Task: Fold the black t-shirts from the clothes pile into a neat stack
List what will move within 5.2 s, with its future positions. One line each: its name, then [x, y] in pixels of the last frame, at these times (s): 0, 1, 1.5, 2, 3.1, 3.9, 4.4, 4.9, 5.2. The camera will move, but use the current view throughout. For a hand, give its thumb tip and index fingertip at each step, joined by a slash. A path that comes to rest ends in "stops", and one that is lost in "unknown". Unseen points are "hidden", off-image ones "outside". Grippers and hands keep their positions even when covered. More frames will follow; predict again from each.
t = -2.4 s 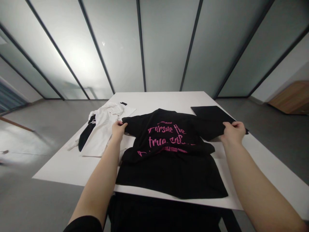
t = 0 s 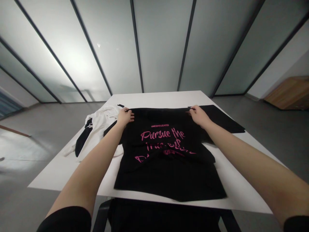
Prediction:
left hand: [131, 112]/[131, 111] [145, 111]/[143, 105] [146, 127]/[141, 122] [135, 125]/[130, 124] [142, 127]/[140, 125] [141, 128]/[140, 125] [142, 127]/[140, 123] [146, 126]/[147, 127] [156, 144]/[156, 146]
right hand: [188, 111]/[188, 111] [170, 112]/[169, 105] [172, 124]/[174, 120] [198, 118]/[206, 114] [180, 124]/[179, 120] [198, 108]/[198, 107] [173, 115]/[172, 113] [169, 129]/[171, 134] [172, 148]/[176, 152]

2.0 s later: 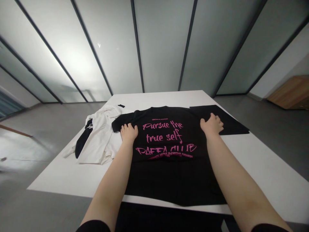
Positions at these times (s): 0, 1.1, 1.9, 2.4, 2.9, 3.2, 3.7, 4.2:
black t-shirt with pink lettering: [166, 149] [166, 149] [166, 148] [165, 149] [164, 149] [165, 150] [166, 151] [164, 137]
left hand: [135, 126]/[130, 124] [143, 128]/[141, 126] [142, 129]/[140, 126] [143, 128]/[141, 124] [146, 127]/[148, 128] [158, 145]/[157, 147] [136, 136]/[135, 135] [137, 123]/[139, 123]
right hand: [200, 119]/[209, 115] [182, 125]/[181, 121] [201, 108]/[200, 108] [174, 116]/[174, 114] [171, 130]/[173, 136] [174, 150]/[178, 154] [189, 136]/[192, 136] [183, 125]/[184, 125]

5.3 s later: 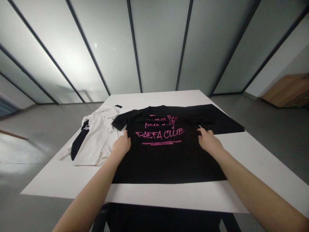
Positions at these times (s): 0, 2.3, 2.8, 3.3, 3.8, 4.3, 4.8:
black t-shirt with pink lettering: [161, 137] [163, 143] [161, 131] [161, 131] [161, 130] [163, 153] [164, 164]
left hand: [129, 138]/[126, 132] [125, 149]/[126, 150] [131, 136]/[130, 135] [129, 135]/[131, 128] [126, 123]/[126, 127] [80, 138]/[103, 143] [134, 131]/[134, 133]

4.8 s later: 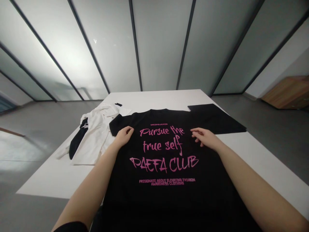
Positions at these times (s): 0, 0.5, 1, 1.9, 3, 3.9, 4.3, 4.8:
black t-shirt with pink lettering: [164, 164] [164, 164] [164, 165] [164, 164] [165, 167] [166, 172] stops
left hand: [134, 130]/[135, 132] [130, 131]/[125, 127] [113, 123]/[108, 120] [153, 133]/[151, 128] [126, 148]/[124, 145] [149, 123]/[144, 119] [135, 125]/[133, 121] [124, 122]/[123, 122]
right hand: [191, 132]/[189, 131] [185, 135]/[188, 129] [174, 123]/[178, 119] [171, 129]/[172, 124] [206, 150]/[202, 142] [165, 124]/[168, 117] [181, 122]/[183, 118] [192, 120]/[194, 118]

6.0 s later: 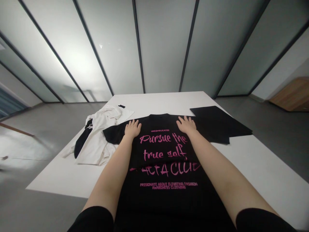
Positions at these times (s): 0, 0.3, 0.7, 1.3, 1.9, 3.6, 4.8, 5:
left hand: [140, 124]/[137, 121] [136, 125]/[134, 122] [148, 127]/[146, 122] [154, 122]/[151, 117] [142, 123]/[137, 119] unknown
right hand: [177, 121]/[179, 117] [182, 122]/[184, 118] [170, 124]/[171, 119] [167, 122]/[172, 115] [181, 119]/[185, 117] [181, 125]/[184, 122] [191, 132]/[190, 130] [200, 136]/[201, 132]

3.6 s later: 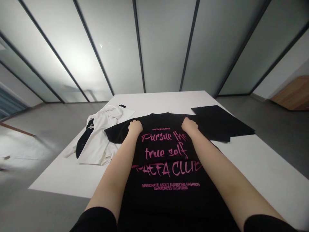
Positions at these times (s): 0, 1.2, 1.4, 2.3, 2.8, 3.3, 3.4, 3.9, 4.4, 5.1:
black t-shirt with pink lettering: [168, 168] [168, 166] [167, 166] [169, 180] [170, 185] [169, 183] [169, 181] [168, 176] stops
right hand: [183, 125]/[186, 122] [193, 132]/[192, 130] [202, 136]/[203, 133] [216, 155]/[215, 151] [190, 139]/[193, 133] [180, 125]/[182, 121] [179, 124]/[182, 120] [180, 121]/[182, 118] [180, 127]/[180, 125] [186, 126]/[187, 122]

